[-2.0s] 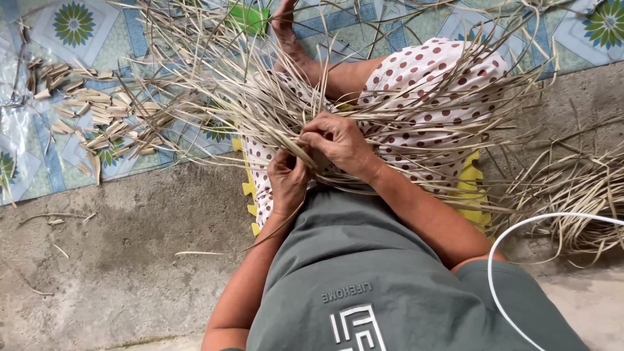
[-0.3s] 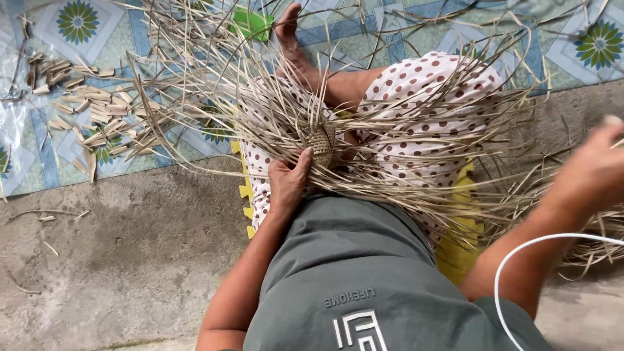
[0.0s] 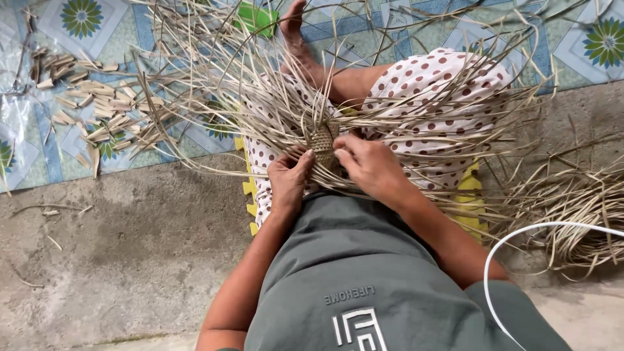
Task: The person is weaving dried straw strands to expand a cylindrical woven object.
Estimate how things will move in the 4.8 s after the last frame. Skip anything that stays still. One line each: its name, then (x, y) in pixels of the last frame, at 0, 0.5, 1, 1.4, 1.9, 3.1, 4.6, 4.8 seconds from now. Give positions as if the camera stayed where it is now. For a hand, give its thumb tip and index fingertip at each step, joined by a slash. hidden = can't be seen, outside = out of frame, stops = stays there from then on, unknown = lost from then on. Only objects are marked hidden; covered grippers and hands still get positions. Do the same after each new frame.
cylindrical woven straw piece with loose strands: (321, 143) (314, 150) (314, 153) (315, 156) (321, 141) (318, 154) stops
left hand: (310, 152)/(308, 154) (315, 159)/(310, 158) (310, 160)/(305, 158) (309, 151)/(303, 155) (309, 168)/(304, 157) (291, 177)/(290, 166) (299, 166)/(303, 167) (301, 167)/(304, 168)
right hand: (342, 150)/(337, 144) (316, 137)/(313, 140) (316, 155)/(305, 146) (315, 146)/(315, 145) (268, 171)/(255, 169) (328, 146)/(324, 142) outside/(400, 18) (355, 71)/(343, 64)

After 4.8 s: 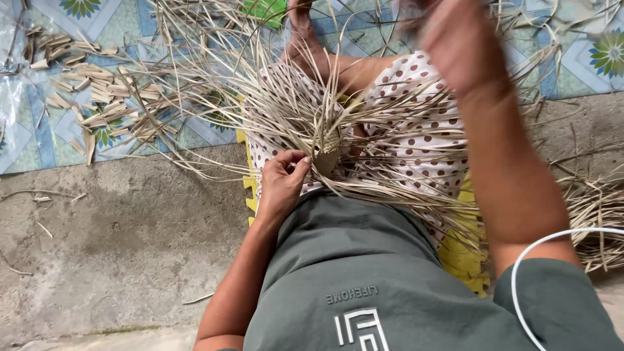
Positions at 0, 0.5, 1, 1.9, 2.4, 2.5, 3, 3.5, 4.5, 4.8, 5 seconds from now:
cylindrical woven straw piece with loose strands: (325, 146) (316, 151) (316, 156) (318, 161) (321, 161) stops
right hand: (377, 64)/(363, 57) (309, 152)/(309, 145) (307, 152)/(304, 149) (310, 161)/(295, 162) (302, 148)/(292, 149) (299, 146)/(290, 147) (304, 151)/(301, 149) (309, 154)/(306, 152) (310, 154)/(305, 154) (311, 151)/(308, 151) (311, 150)/(308, 149)

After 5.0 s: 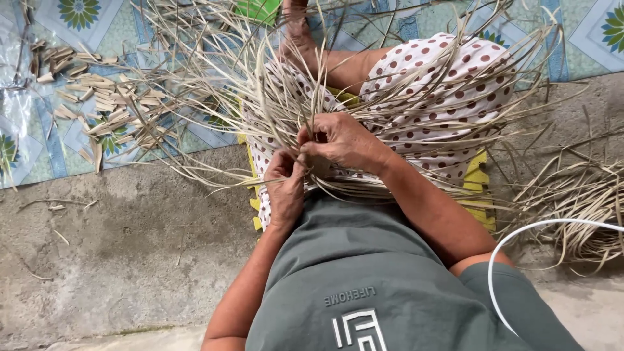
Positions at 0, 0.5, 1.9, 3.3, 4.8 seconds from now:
cylindrical woven straw piece with loose strands: (318, 161) (313, 161) (319, 160) (321, 160) (321, 145)
right hand: (302, 149)/(299, 148) (307, 167)/(303, 167) (307, 140)/(302, 144) (309, 147)/(304, 145) (323, 187)/(318, 187)

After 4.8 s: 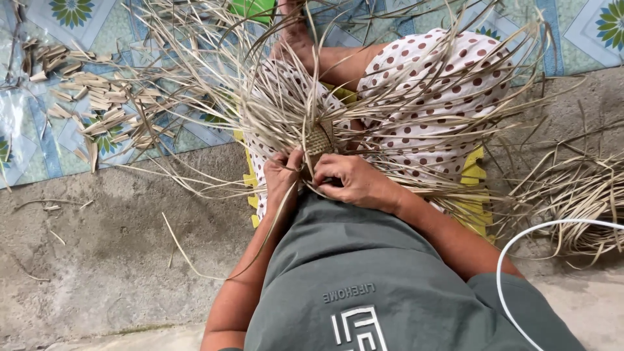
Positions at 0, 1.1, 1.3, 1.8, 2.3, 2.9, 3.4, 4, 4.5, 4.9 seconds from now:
cylindrical woven straw piece with loose strands: (318, 144) (316, 141) (318, 141) (311, 136) (318, 142) (317, 141) (314, 144) (322, 150) (331, 129) (330, 129)
left hand: (302, 148)/(302, 161) (299, 150)/(298, 158) (301, 149)/(299, 157) (304, 184)/(296, 156) (276, 121)/(269, 105) (311, 148)/(305, 162) (310, 152)/(309, 144) (320, 143)/(323, 149) (320, 135)/(324, 142) (310, 132)/(307, 159)
right hand: (320, 186)/(315, 186) outside (396, 144)/(405, 143) (316, 174)/(325, 169) (318, 185)/(320, 187) (317, 185)/(303, 172) (308, 154)/(302, 145) (276, 144)/(267, 144) (207, 227)/(212, 226) (202, 331)/(169, 336)

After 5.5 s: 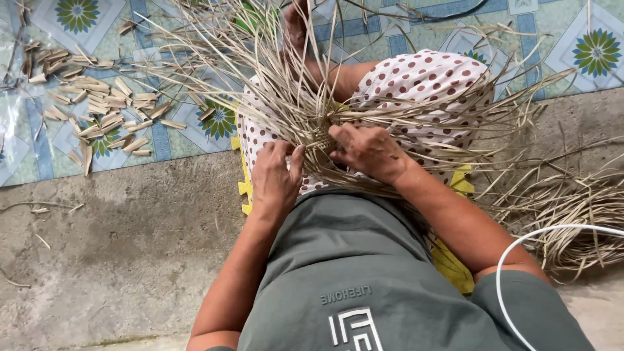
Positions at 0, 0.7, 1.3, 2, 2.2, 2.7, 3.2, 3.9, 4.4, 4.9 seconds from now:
cylindrical woven straw piece with loose strands: (318, 141) (322, 145) (322, 153) (327, 146) (322, 153) (323, 147) (320, 156) stops
left hand: (299, 153)/(306, 162) (311, 165)/(313, 169) (310, 161)/(313, 158) (314, 163)/(318, 159) (314, 163)/(314, 163) (311, 158)/(309, 154) (310, 156)/(313, 162) (313, 159)/(315, 163) (315, 159)/(310, 155) (317, 162)/(316, 165)
right hand: (328, 187)/(321, 159) (319, 161)/(309, 161) (314, 152)/(309, 151) (319, 166)/(313, 171) (306, 145)/(304, 150) (315, 163)/(308, 160) (299, 144)/(292, 141) (307, 155)/(307, 153) (312, 149)/(309, 145) (310, 151)/(309, 150)

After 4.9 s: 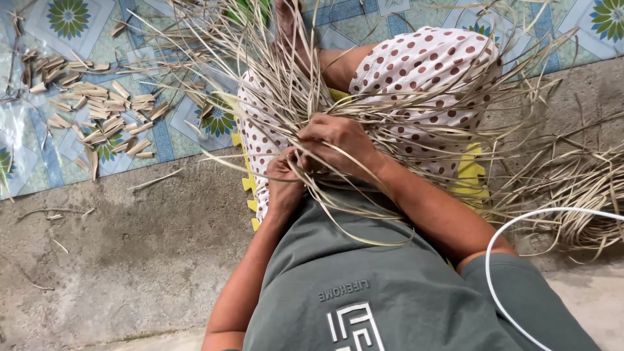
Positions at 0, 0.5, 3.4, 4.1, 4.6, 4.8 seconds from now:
cylindrical woven straw piece with loose strands: (314, 151) (314, 150) (316, 129) (322, 138) (317, 153) (321, 154)
left hand: (312, 154)/(311, 158) (314, 150)/(313, 156) (288, 122)/(286, 125) (309, 149)/(308, 149) (312, 154)/(309, 148) (315, 150)/(304, 144)
right hand: (303, 144)/(301, 143) (306, 142)/(301, 143) (620, 48)/(609, 51) (321, 174)/(332, 170) (312, 151)/(306, 147) (316, 139)/(312, 139)

